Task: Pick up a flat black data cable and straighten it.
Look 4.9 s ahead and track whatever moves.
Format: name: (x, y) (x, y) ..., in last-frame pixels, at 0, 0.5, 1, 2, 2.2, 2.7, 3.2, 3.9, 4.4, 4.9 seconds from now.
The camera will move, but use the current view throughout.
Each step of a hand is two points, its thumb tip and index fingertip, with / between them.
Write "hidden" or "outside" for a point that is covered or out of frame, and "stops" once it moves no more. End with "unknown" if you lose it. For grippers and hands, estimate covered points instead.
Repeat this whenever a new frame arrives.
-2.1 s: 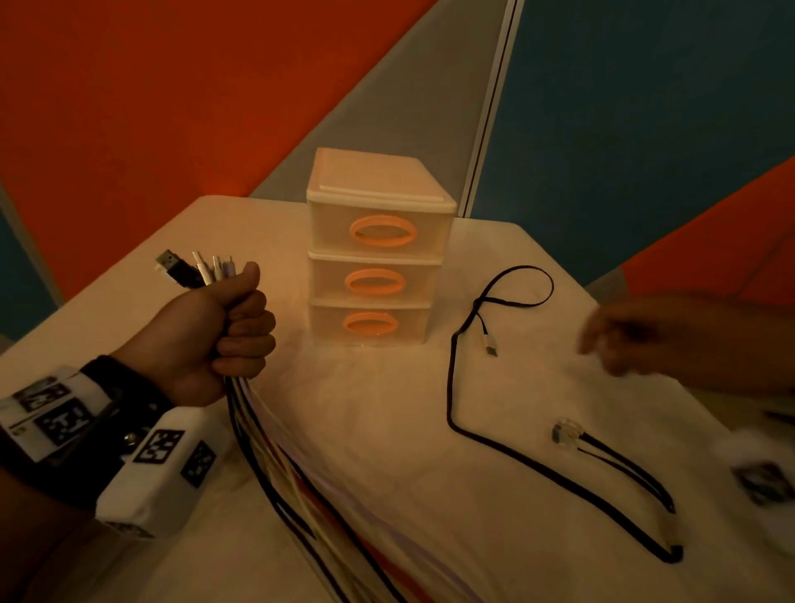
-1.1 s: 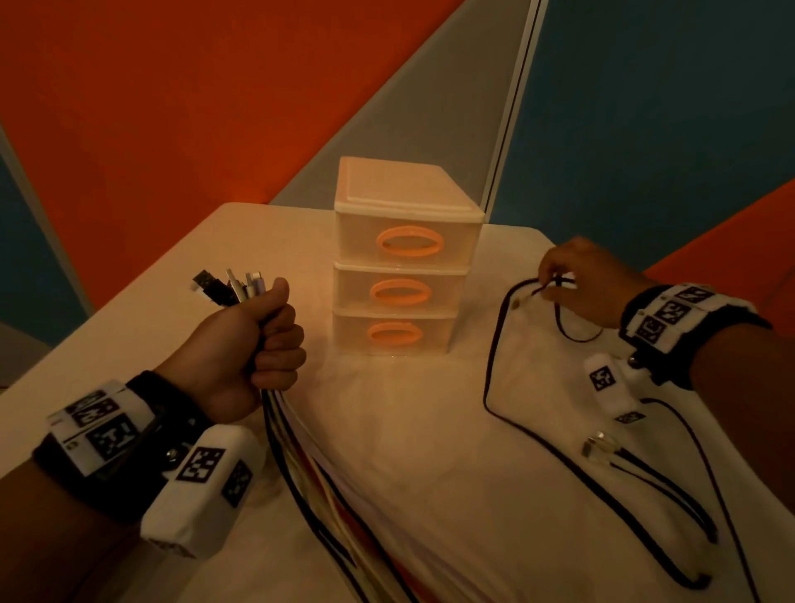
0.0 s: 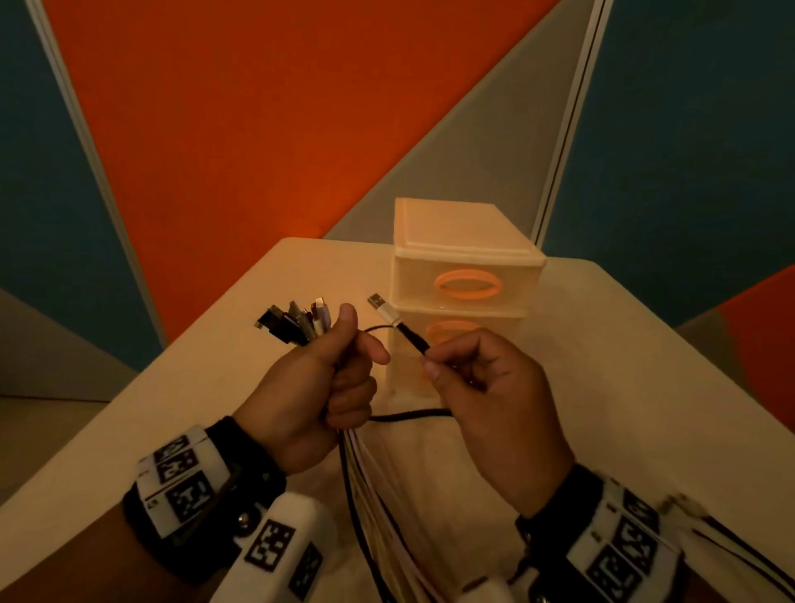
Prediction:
flat black data cable: (414, 414) (428, 334) (394, 373) (405, 394) (403, 398) (461, 370) (407, 392) (406, 407) (405, 409) (411, 422)
bundle of multicolored data cables: (363, 479) (379, 485) (374, 482) (367, 456) (365, 456) (365, 478) (379, 462) (374, 464) (373, 465) (384, 484)
left hand: (349, 305)/(384, 357) (409, 343)/(424, 349) (362, 324)/(387, 347) (337, 302)/(351, 333) (336, 306)/(345, 333) (409, 358)/(392, 404) (360, 318)/(367, 359) (343, 310)/(348, 346) (344, 309)/(344, 345) (417, 363)/(398, 403)
right hand: (430, 365)/(432, 362) (413, 369)/(441, 374) (411, 384)/(408, 393) (441, 405)/(444, 439) (442, 398)/(454, 424) (441, 377)/(458, 384) (426, 416)/(443, 439) (436, 412)/(445, 446) (442, 411)/(465, 452) (430, 358)/(432, 358)

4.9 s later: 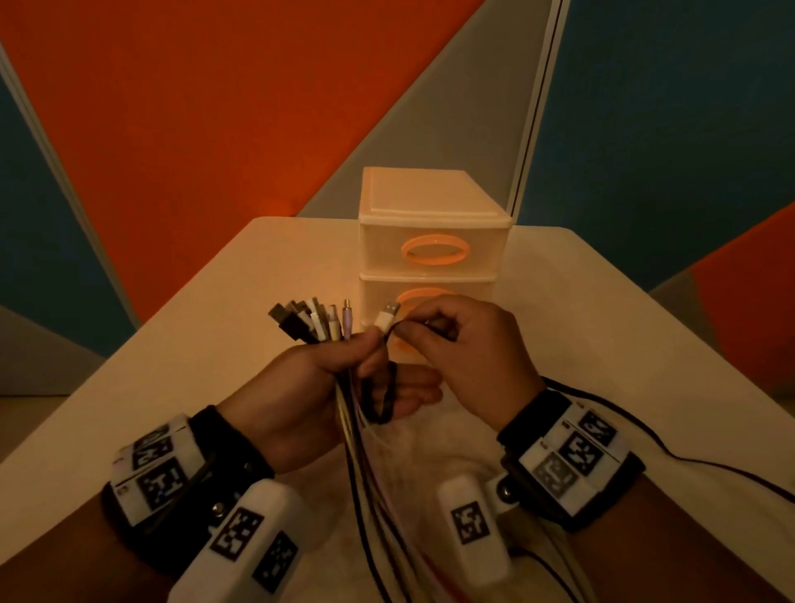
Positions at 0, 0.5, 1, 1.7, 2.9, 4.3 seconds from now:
flat black data cable: (389, 392) (374, 375) (378, 370) (396, 400) (375, 375) (372, 377)
bundle of multicolored data cables: (356, 448) (347, 429) (347, 430) (353, 441) stops
left hand: (386, 329)/(368, 369) (316, 289)/(317, 325) (312, 285)/(311, 320) (373, 317)/(355, 361) (320, 288)/(314, 328) (327, 293)/(315, 332)
right hand: (401, 325)/(403, 325) (394, 381)/(393, 406) (409, 369)/(416, 403) (431, 338)/(438, 353) (420, 367)/(440, 391) (410, 382)/(406, 399)

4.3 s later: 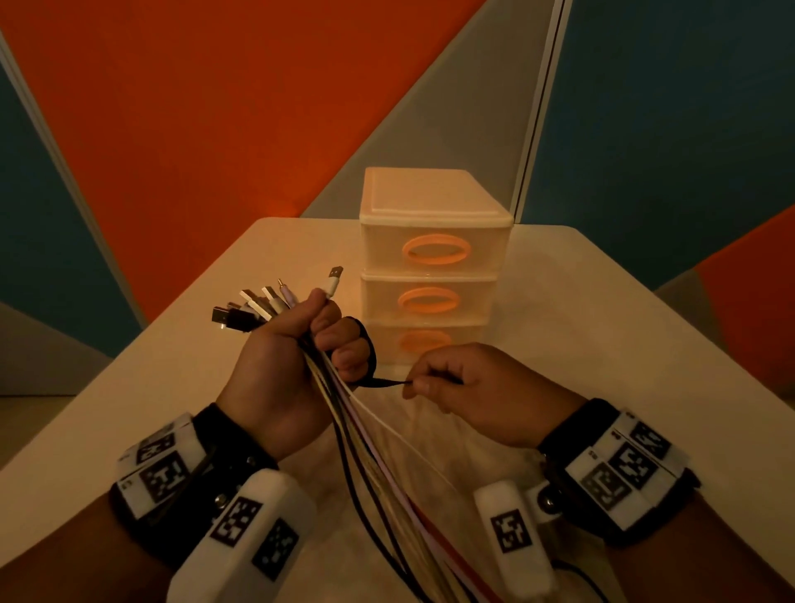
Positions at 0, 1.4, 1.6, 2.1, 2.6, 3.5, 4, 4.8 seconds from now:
flat black data cable: (373, 377) (368, 356) (353, 352) (351, 342) hidden hidden hidden (436, 454)
left hand: (328, 293)/(315, 331) (351, 300)/(350, 345) (329, 295)/(331, 337) (324, 282)/(322, 327) unknown
right hand: (412, 382)/(408, 399) (388, 353)/(379, 356) (373, 383)/(376, 381) (434, 354)/(444, 377) unknown

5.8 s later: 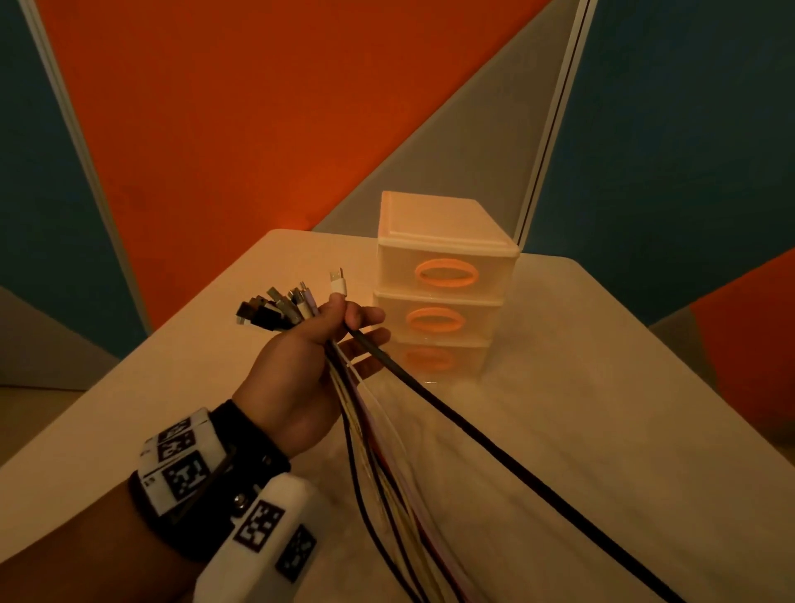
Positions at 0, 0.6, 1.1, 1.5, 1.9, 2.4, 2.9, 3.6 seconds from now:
bundle of multicolored data cables: hidden hidden hidden hidden (358, 418) (350, 422) (338, 376) hidden

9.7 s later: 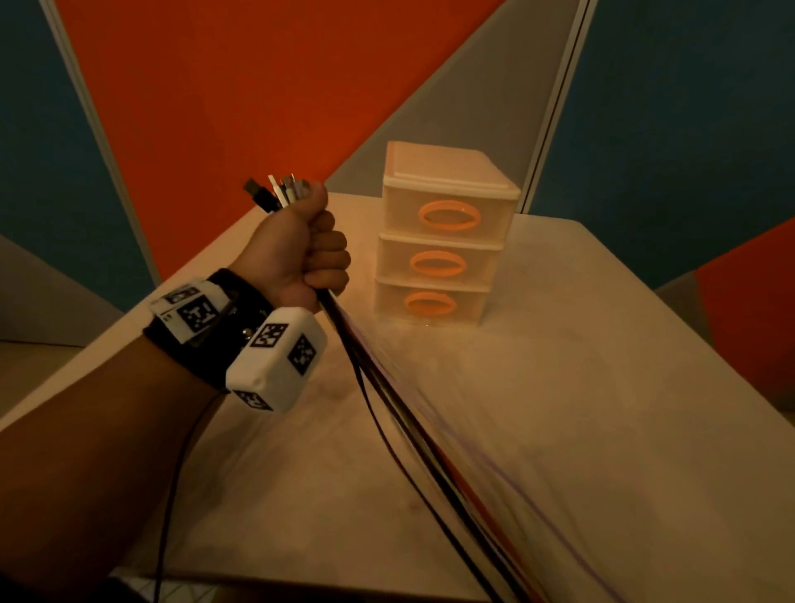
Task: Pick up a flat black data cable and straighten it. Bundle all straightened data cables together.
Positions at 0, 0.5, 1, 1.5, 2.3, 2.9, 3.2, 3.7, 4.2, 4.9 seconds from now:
bundle of multicolored data cables: hidden hidden hidden (365, 268) (510, 276) (468, 352) (488, 323) (507, 286) (514, 263) (471, 339)

